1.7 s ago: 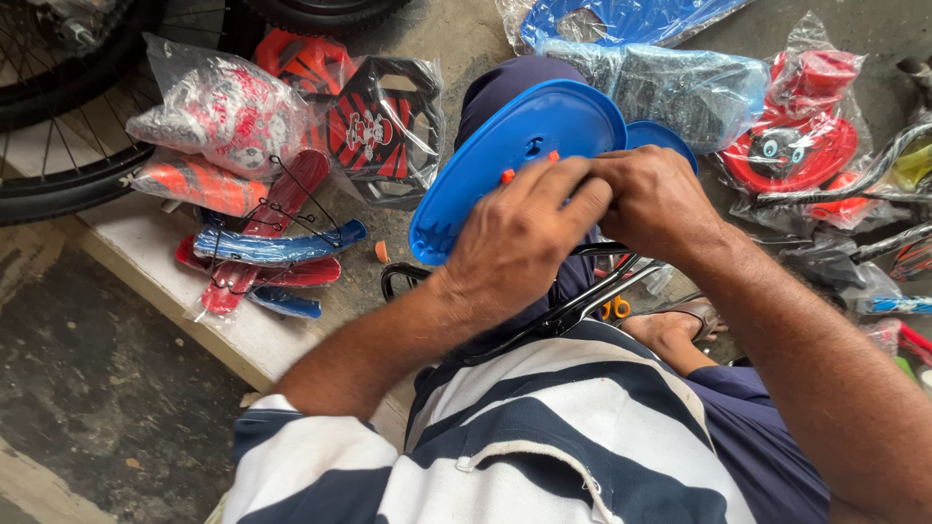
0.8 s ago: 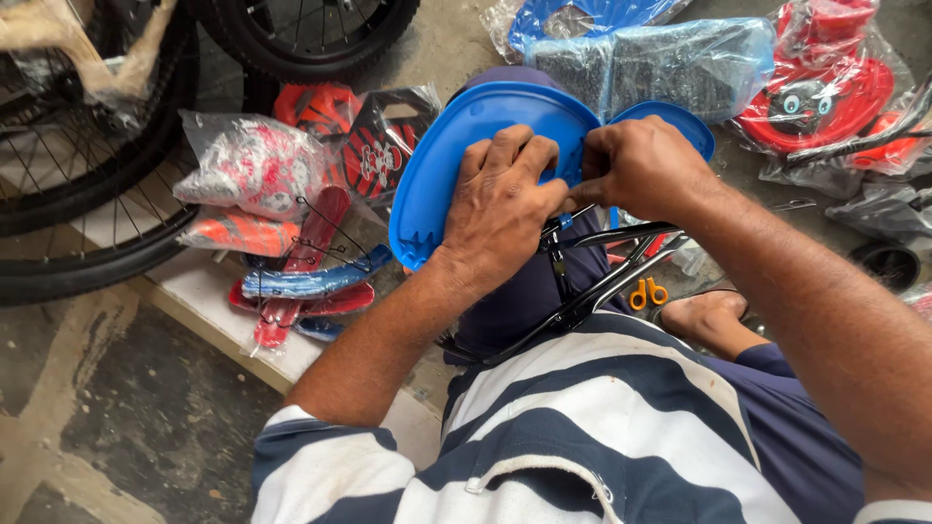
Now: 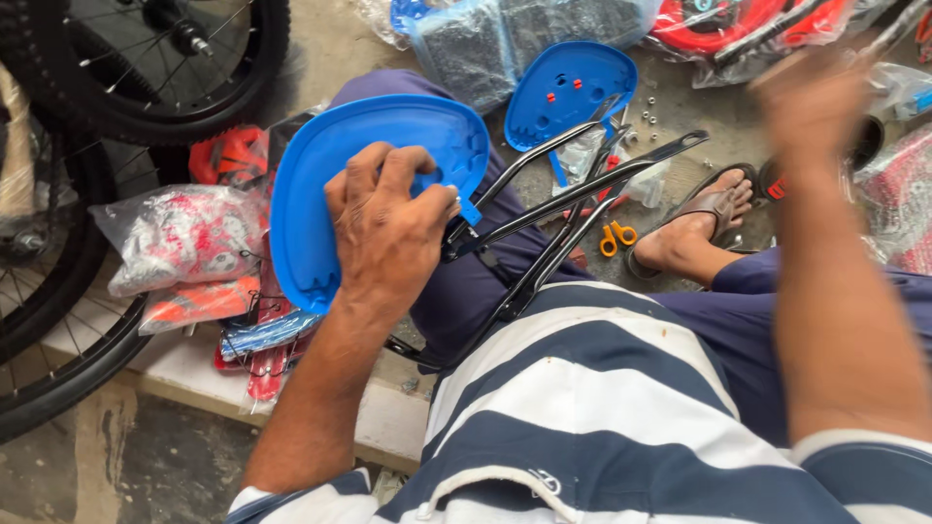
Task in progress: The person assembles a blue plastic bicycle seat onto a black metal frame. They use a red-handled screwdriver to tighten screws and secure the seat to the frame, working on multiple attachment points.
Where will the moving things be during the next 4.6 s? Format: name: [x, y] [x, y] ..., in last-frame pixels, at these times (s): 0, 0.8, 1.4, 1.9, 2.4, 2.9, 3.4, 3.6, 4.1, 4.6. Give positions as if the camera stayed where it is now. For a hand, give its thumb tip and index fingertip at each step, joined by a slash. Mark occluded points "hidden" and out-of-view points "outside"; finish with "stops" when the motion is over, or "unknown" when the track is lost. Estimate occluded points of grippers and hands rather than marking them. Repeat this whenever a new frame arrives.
blue plastic seat panel: [376, 192] [387, 188] [385, 194] [386, 193] [386, 195] [387, 198] [392, 199] [394, 203] [401, 201] [402, 200]
black metal frame: [517, 255] [509, 257] [502, 270] [500, 271] [497, 265] [492, 268] [495, 271] stops
red-handled screwdriver: hidden hidden [571, 231] [564, 228] [555, 235] [550, 244] [540, 239] [543, 246] [551, 243] [552, 235]

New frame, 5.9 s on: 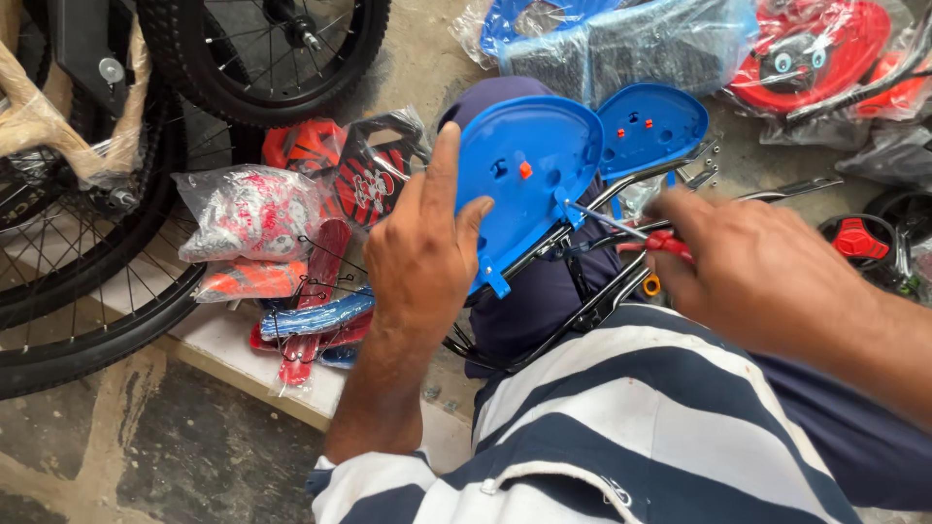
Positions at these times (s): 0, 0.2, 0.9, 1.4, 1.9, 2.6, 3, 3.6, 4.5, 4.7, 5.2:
blue plastic seat panel: [521, 186] [526, 191] [539, 197] [544, 197] [552, 187] [556, 187] [554, 189] [552, 192] [555, 192] [552, 185] [563, 190]
black metal frame: [582, 269] [586, 273] [597, 280] [602, 282] [607, 271] [612, 276] [614, 276] [610, 276] [613, 276] [611, 271] [616, 279]
red-handled screwdriver: [655, 240] [655, 249] [667, 250] [672, 245] [688, 238] [681, 244] [680, 245] [685, 243] [682, 238] [668, 240] [679, 241]
left hand: [494, 208]/[449, 128] [496, 210]/[450, 131] [504, 206]/[463, 131] [512, 209]/[476, 132] [507, 225]/[483, 130] [508, 221]/[486, 128] [508, 223]/[484, 131] [505, 226]/[485, 135] [510, 219]/[490, 127] [508, 221]/[487, 130] [516, 222]/[496, 133]
right hand: [668, 272]/[669, 237] [683, 279]/[666, 242] [696, 283]/[679, 243] [699, 279]/[693, 241] [697, 270]/[706, 236] [704, 282]/[699, 247] [707, 281]/[703, 247] [692, 272]/[694, 232] [691, 272]/[693, 227] [683, 268]/[688, 238] [713, 275]/[701, 246]

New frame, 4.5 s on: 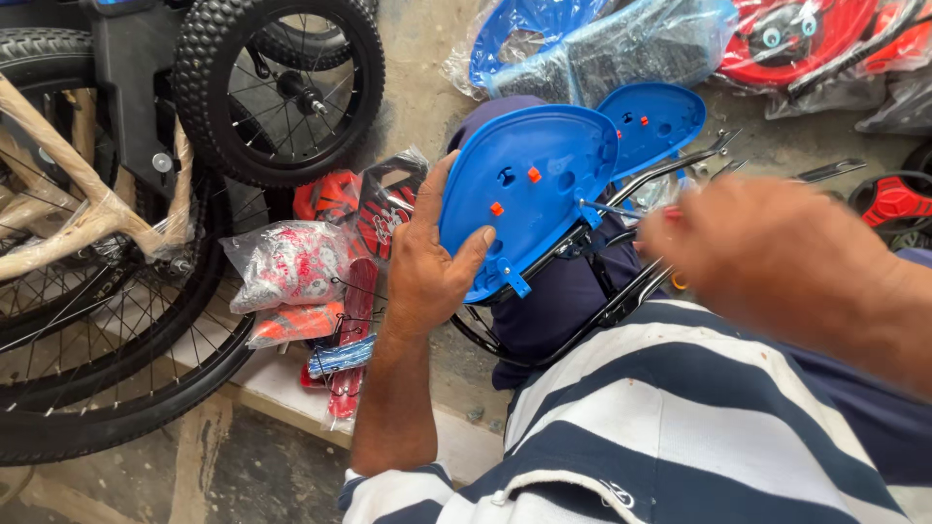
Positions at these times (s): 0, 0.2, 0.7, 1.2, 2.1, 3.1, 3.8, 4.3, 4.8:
blue plastic seat panel: [526, 195] [524, 189] [534, 192] [539, 182] [537, 185] [650, 123] [622, 28] hidden hidden
black metal frame: [597, 265] [597, 260] [604, 268] [611, 263] [619, 263] [760, 207] [762, 100] [703, 146] [715, 128]
red-handled screwdriver: [664, 215] [662, 219] [672, 235] [572, 120] [576, 138] outside [931, 206] [872, 189] [882, 168]
left hand: [489, 229]/[451, 149] [489, 230]/[452, 152] [496, 230]/[460, 152] [507, 208]/[492, 169] [515, 208]/[516, 181] [533, 107]/[559, 84] [555, 3]/outside [624, 99]/[643, 60] [704, 60]/[678, 23]
right hand: [680, 247]/[673, 203] [678, 244]/[679, 213] [707, 247]/[691, 219] [566, 148]/[580, 80] [562, 147]/[573, 90] outside [804, 104]/[788, 106] [726, 145]/[725, 144] [716, 161]/[713, 165]

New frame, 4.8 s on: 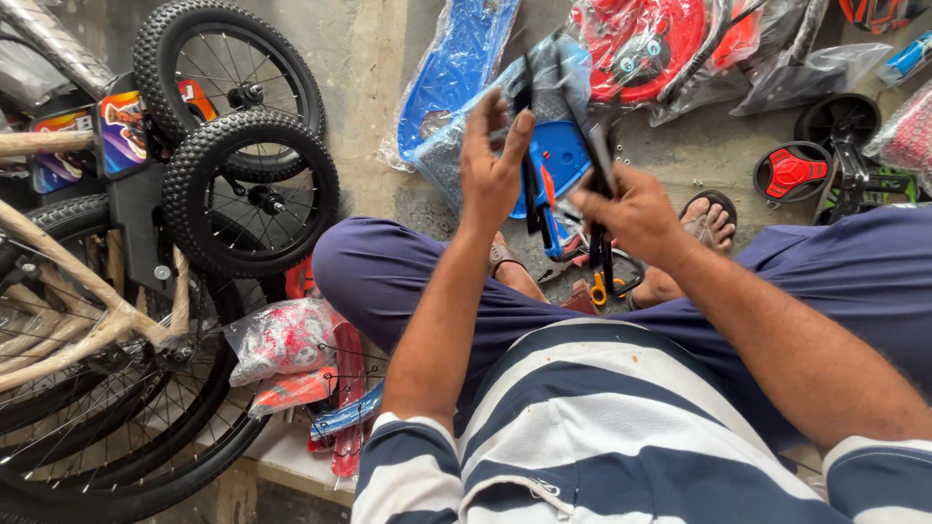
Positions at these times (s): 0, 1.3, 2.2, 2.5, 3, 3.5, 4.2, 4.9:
blue plastic seat panel: hidden [675, 91] [522, 124] [486, 132] [491, 127] [515, 164] [535, 181] [553, 186]
black metal frame: [571, 167] [643, 146] [474, 84] [460, 53] [480, 47] [558, 125] [573, 188] [555, 169]
red-handled screwdriver: [603, 182] [669, 177] [592, 266] [601, 267] stops
blue plastic seat panel: [550, 163] [550, 163] [550, 163] [550, 163] [552, 155] [822, 43] [648, 49] [597, 76]
left hand: [523, 121]/[509, 96] [593, 194]/[577, 175] [507, 146]/[500, 162] [527, 148]/[517, 159] [541, 157]/[527, 162] [566, 191]/[546, 186] [550, 216]/[537, 196] [482, 135]/[522, 117]
right hand: [577, 194]/[582, 196] [657, 116]/[645, 137] [598, 266]/[601, 261] [589, 226]/[597, 209] [601, 183]/[606, 166] [881, 89]/[903, 79] [735, 89]/[737, 74] [696, 124]/[700, 113]

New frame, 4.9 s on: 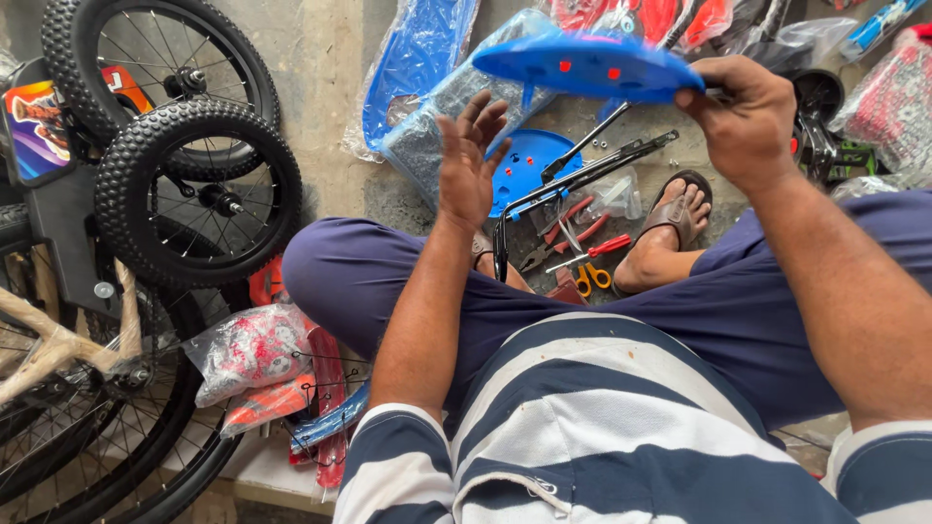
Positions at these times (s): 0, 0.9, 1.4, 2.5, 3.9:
black metal frame: [561, 185] [561, 185] [561, 185] [565, 172] [582, 179]
blue plastic seat panel: [590, 68] [516, 204] [557, 128] [588, 200] [624, 221]
left hand: [449, 121]/[490, 97] [548, 185]/[545, 136] [540, 150]/[535, 131] [546, 162]/[527, 165] [558, 182]/[558, 198]
right hand: [679, 94]/[682, 81] [587, 177]/[585, 157] [623, 150]/[621, 147] [639, 167]/[650, 159] [666, 174]/[667, 164]

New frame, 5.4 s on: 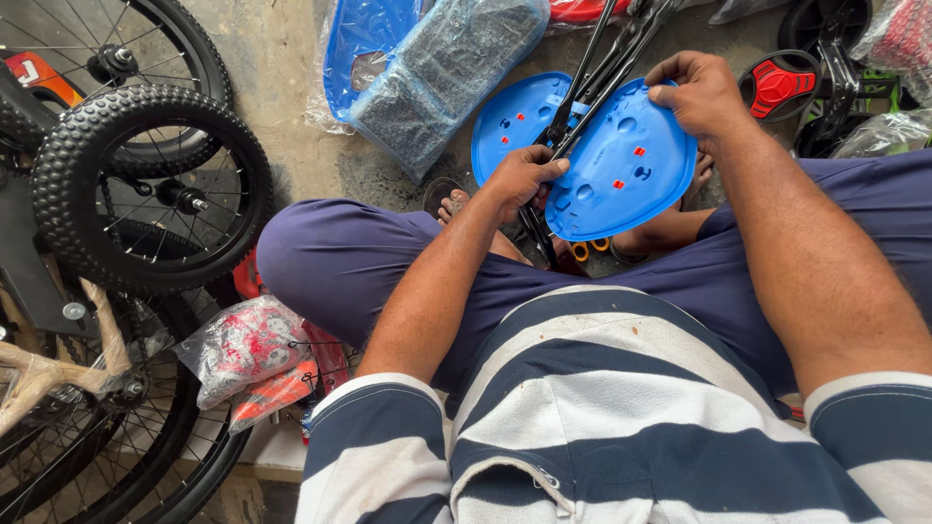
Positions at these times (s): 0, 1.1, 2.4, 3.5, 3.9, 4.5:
black metal frame: [568, 131] [493, 121] [495, 119] [507, 115] [502, 116] [485, 101]
blue plastic seat panel: [623, 164] [536, 98] [558, 95] [574, 89] [569, 89] [557, 88]
left hand: [569, 163]/[565, 168] [539, 132]/[541, 136] [542, 139]/[533, 131] [551, 142]/[551, 142] [551, 147]/[554, 147] [537, 138]/[537, 139]
right hand: [651, 93]/[649, 81] [555, 144]/[559, 136] [565, 140]/[571, 135] [567, 143]/[573, 143] [567, 149]/[574, 145] [695, 56]/[706, 47]

